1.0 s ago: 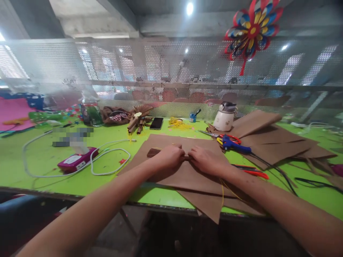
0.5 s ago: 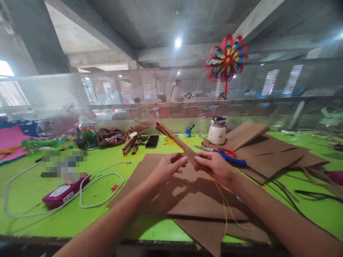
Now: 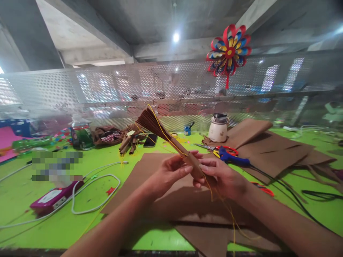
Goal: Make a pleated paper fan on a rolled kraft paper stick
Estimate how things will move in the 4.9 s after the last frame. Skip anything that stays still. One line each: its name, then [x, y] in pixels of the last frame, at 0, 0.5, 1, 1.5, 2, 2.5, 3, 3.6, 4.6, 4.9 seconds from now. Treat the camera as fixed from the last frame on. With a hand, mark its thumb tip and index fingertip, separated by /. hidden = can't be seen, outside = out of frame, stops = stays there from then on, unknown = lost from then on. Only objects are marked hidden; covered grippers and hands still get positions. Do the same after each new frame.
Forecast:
pleated kraft paper fan on rolled stick with yellow string: [177, 146] [174, 144] [177, 150] [175, 149] [171, 148] [175, 145] [176, 143] [174, 149] [182, 157] [184, 157]
blue hot glue gun: [232, 158] [232, 158] [232, 158] [232, 158] [232, 158] [232, 158] [232, 158] [225, 153] [219, 154] [217, 155]
left hand: [194, 170]/[203, 155] [190, 162]/[192, 160] [185, 164]/[192, 157] [180, 155]/[183, 156] [174, 152]/[179, 152] [181, 157]/[184, 155] [181, 158]/[186, 154] [178, 155]/[181, 154] [183, 161]/[188, 160] [185, 162]/[190, 162]
right hand: [202, 169]/[192, 167] [193, 168]/[186, 171] [192, 170]/[186, 184] [188, 180]/[180, 184] [186, 183]/[182, 173] [186, 179]/[185, 183] [186, 175]/[182, 178] [231, 158]/[227, 156] [222, 165]/[218, 168] [221, 165]/[223, 172]

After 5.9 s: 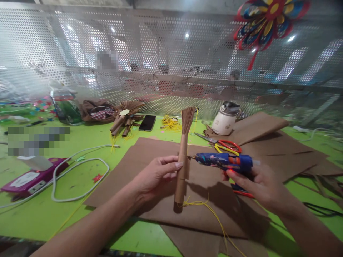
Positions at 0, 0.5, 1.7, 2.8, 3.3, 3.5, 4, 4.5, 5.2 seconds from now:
blue hot glue gun: [226, 162] [226, 171] [230, 164] [228, 159] [230, 162] [230, 165] [231, 172] [236, 173] [238, 170]
left hand: [184, 165]/[186, 163] [183, 164]/[187, 161] [183, 165]/[188, 162] [185, 167]/[188, 163] [184, 165]/[190, 161] [184, 165]/[190, 161] [183, 164]/[186, 161] [182, 161]/[186, 159] [180, 159]/[184, 158]
right hand: [226, 173]/[226, 181] [230, 184]/[226, 184] [232, 175]/[231, 176] [230, 172]/[226, 176] [231, 173]/[229, 183] [232, 176]/[229, 183] [232, 185]/[227, 186] stops

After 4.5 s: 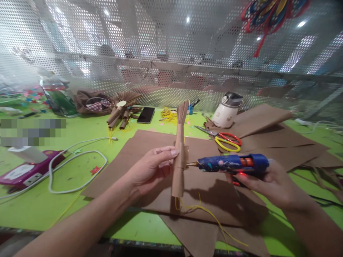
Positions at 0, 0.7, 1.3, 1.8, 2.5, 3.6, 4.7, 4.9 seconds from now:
pleated kraft paper fan on rolled stick with yellow string: [180, 148] [178, 148] [182, 151] [181, 150] [181, 150] [169, 138] [171, 141] [170, 143]
blue hot glue gun: [236, 165] [238, 163] [236, 155] [239, 158] [234, 150] [222, 160] [229, 168] [229, 168]
left hand: [181, 153]/[185, 152] [178, 151]/[183, 150] [182, 157]/[188, 155] [182, 157]/[187, 153] [182, 158]/[187, 153] [178, 156]/[178, 150] [180, 160]/[178, 153] [182, 163]/[180, 157]
right hand: [235, 178]/[227, 173] [235, 176]/[229, 169] [232, 167]/[226, 166] [234, 171]/[226, 165] [233, 163]/[226, 162] [225, 163]/[219, 158] [182, 169]/[184, 170] [182, 169]/[181, 165]

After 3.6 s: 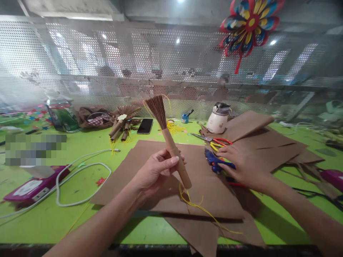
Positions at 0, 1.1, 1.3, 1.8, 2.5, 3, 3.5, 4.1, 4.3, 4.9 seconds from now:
pleated kraft paper fan on rolled stick with yellow string: [171, 145] [173, 148] [172, 149] [174, 150] [173, 149] [175, 145] [178, 147] [186, 152] [188, 151] [185, 152]
blue hot glue gun: [218, 162] [225, 168] stops
left hand: [179, 159]/[179, 154] [181, 162]/[179, 157] [183, 165]/[181, 160] [183, 164]/[182, 159] [179, 157]/[181, 156] [179, 159]/[184, 151] [182, 160]/[185, 154] [190, 168]/[192, 156] [191, 168]/[194, 157] [184, 162]/[188, 155]
right hand: [220, 165]/[215, 160] [183, 172]/[186, 173] [183, 171]/[183, 168] [182, 172]/[184, 172] [185, 169]/[183, 171] [182, 179]/[178, 183] [182, 181]/[182, 192] [194, 171]/[185, 156] [194, 172]/[186, 155] [199, 166]/[196, 158]

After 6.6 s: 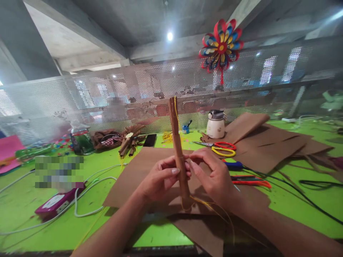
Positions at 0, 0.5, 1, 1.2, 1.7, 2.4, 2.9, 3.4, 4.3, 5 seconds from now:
pleated kraft paper fan on rolled stick with yellow string: [178, 153] [176, 151] [169, 147] [169, 146] [170, 145] [169, 146] [170, 147] [170, 148] stops
left hand: [181, 171]/[187, 158] [180, 163]/[181, 155] [175, 160]/[175, 157] [175, 161]/[175, 157] [175, 164]/[181, 157] [174, 159]/[180, 156] [172, 159]/[180, 152] [174, 159]/[179, 154] [170, 157]/[175, 153] [176, 156]/[178, 154]
right hand: [193, 164]/[190, 162] [196, 153]/[207, 167] [174, 182]/[178, 192] [175, 182]/[183, 191] [179, 181]/[182, 190] [184, 176]/[186, 179] [179, 180]/[181, 182] [180, 182]/[180, 187] [179, 182]/[188, 192] [185, 178]/[186, 182]

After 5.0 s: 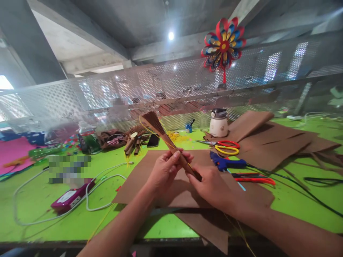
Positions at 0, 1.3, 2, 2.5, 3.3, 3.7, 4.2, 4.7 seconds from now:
pleated kraft paper fan on rolled stick with yellow string: [172, 146] [167, 144] [166, 144] [167, 147] [174, 149] [172, 151] [166, 149] [161, 147]
left hand: [180, 153]/[183, 151] [175, 150]/[177, 148] [175, 149]/[175, 148] [177, 152]/[177, 153] [183, 158]/[183, 156] [176, 154]/[182, 151] [175, 151]/[177, 145] [167, 147]/[172, 140]
right hand: [190, 174]/[190, 178] [193, 172]/[186, 171] [191, 174]/[185, 173] [186, 181]/[184, 185] [183, 194]/[182, 199] [178, 204]/[182, 206] [183, 186]/[185, 194] [190, 185]/[191, 194]

